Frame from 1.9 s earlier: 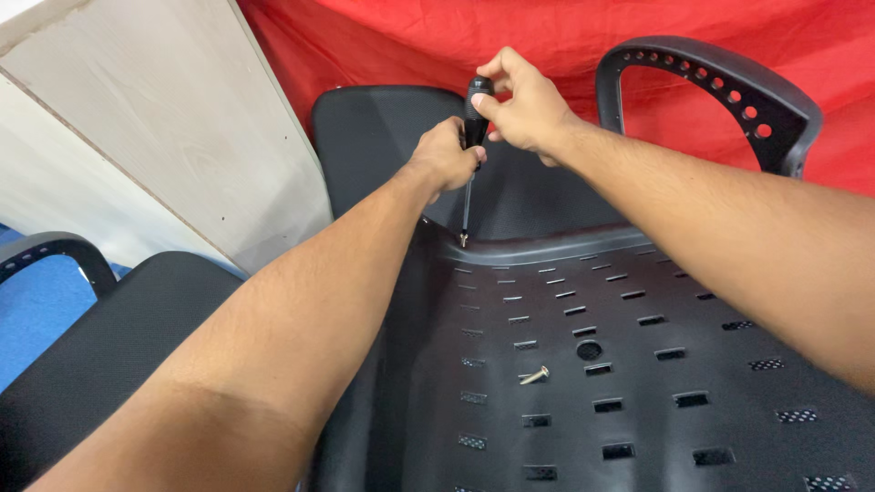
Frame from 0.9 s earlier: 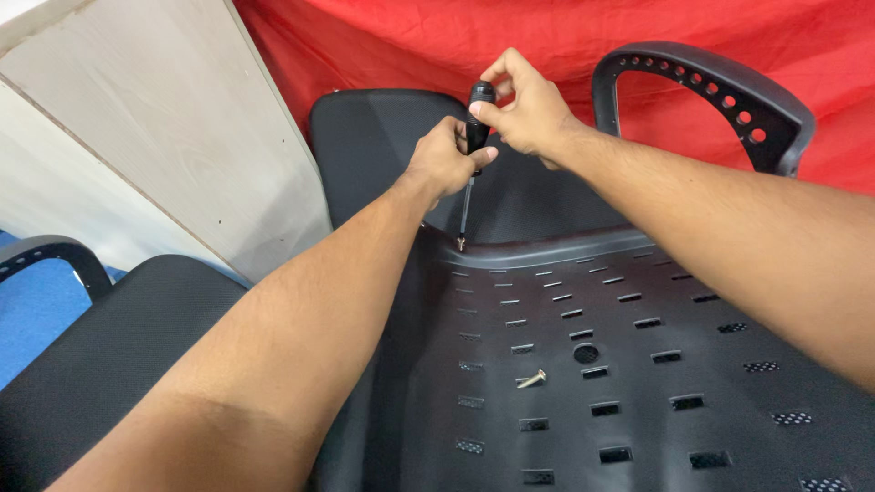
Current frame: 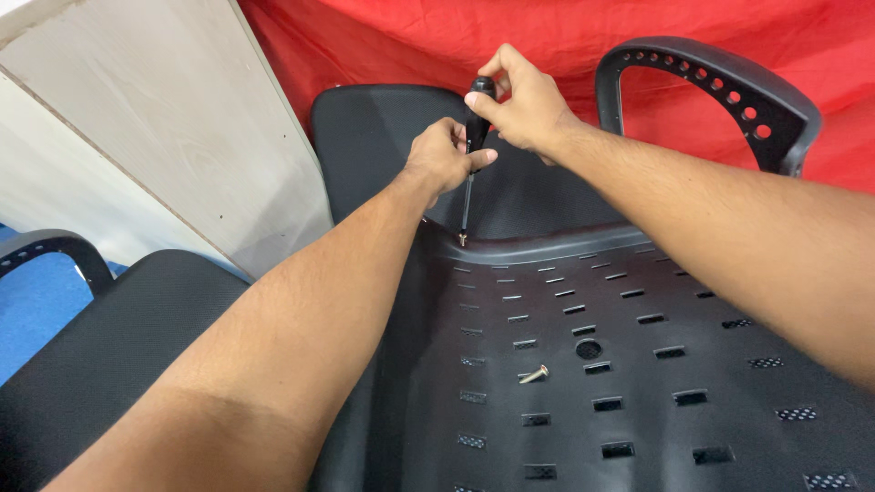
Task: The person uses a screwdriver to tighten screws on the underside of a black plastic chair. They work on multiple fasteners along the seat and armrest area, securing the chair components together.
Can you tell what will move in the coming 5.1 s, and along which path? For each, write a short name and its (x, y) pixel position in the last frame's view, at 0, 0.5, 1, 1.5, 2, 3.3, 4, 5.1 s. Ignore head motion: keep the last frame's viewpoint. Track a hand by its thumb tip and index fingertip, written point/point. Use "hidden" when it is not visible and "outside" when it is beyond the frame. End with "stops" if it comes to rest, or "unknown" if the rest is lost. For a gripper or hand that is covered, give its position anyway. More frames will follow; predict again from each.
right hand: (471, 99)/(484, 81) (479, 91)/(485, 76) (474, 96)/(484, 81) (484, 89)/(483, 75) (481, 88)/(492, 81) (488, 87)/(490, 77) (484, 93)/(485, 78) (476, 99)/(494, 81)

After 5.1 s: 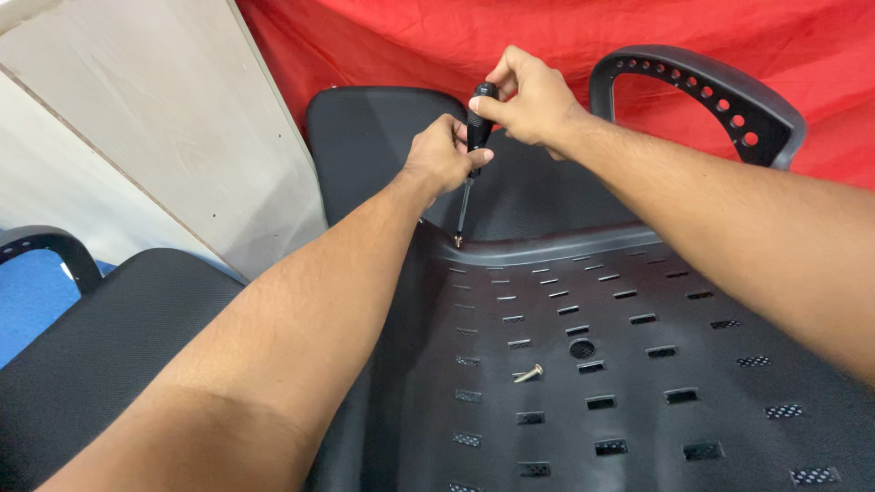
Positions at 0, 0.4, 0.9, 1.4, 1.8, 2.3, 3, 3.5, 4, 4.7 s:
right hand: (474, 106)/(492, 88) (485, 105)/(488, 78) (470, 107)/(490, 92) (478, 101)/(489, 86) (470, 103)/(495, 90) (484, 103)/(492, 85) (491, 98)/(488, 78) (473, 102)/(481, 84) (482, 106)/(485, 86) (477, 92)/(482, 87)

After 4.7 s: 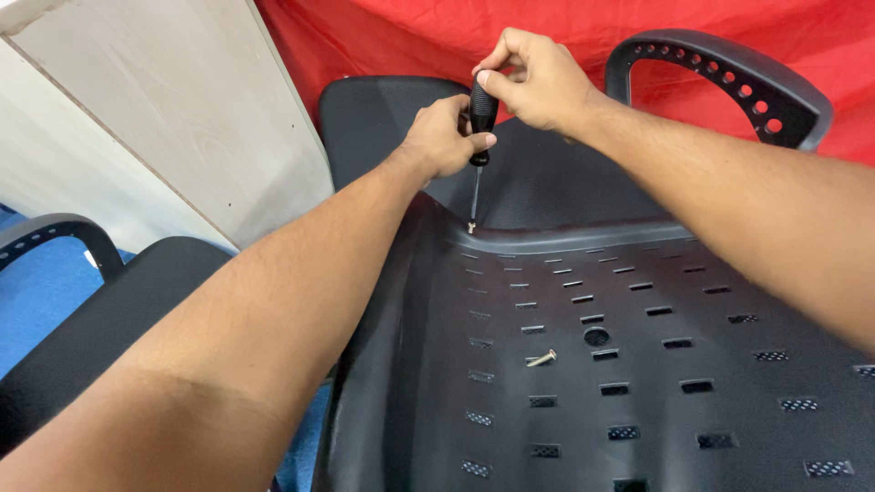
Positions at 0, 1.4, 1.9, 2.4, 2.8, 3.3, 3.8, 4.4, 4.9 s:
right hand: (485, 79)/(491, 74) (482, 75)/(491, 68) (485, 74)/(493, 70) (483, 76)/(500, 74) (489, 74)/(506, 72) (492, 66)/(505, 69) (487, 73)/(512, 75) (494, 71)/(514, 77) (489, 75)/(500, 66)

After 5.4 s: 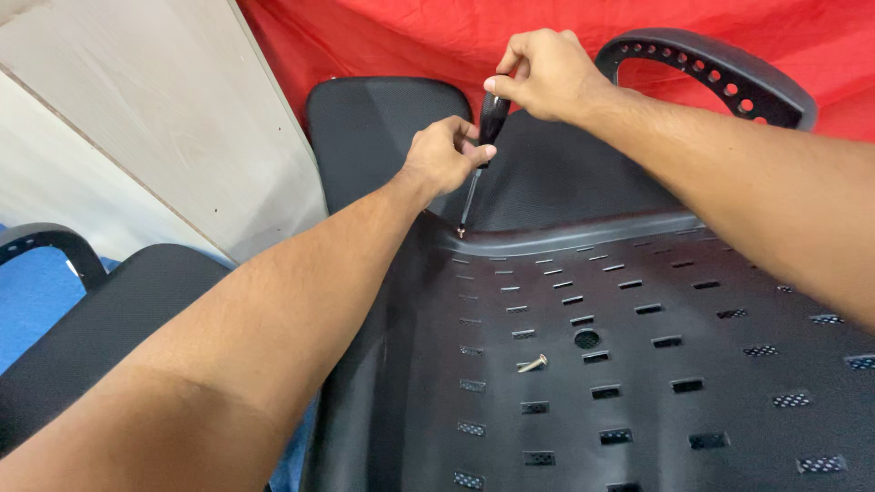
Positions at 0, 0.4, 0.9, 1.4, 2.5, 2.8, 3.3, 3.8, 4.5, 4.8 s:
left hand: (492, 152)/(474, 139) (490, 155)/(468, 156) (486, 152)/(473, 159) (490, 150)/(471, 148) (498, 144)/(474, 135) (496, 141)/(475, 120) (499, 146)/(477, 127) (502, 151)/(473, 136) (499, 149)/(468, 134) (489, 147)/(473, 140)
right hand: (493, 86)/(508, 78) (491, 86)/(495, 75) (491, 102)/(480, 79) (490, 93)/(493, 79) (485, 94)/(490, 81) (484, 98)/(495, 82) (481, 95)/(489, 75) (473, 99)/(492, 84) (476, 99)/(487, 80) (487, 95)/(485, 77)

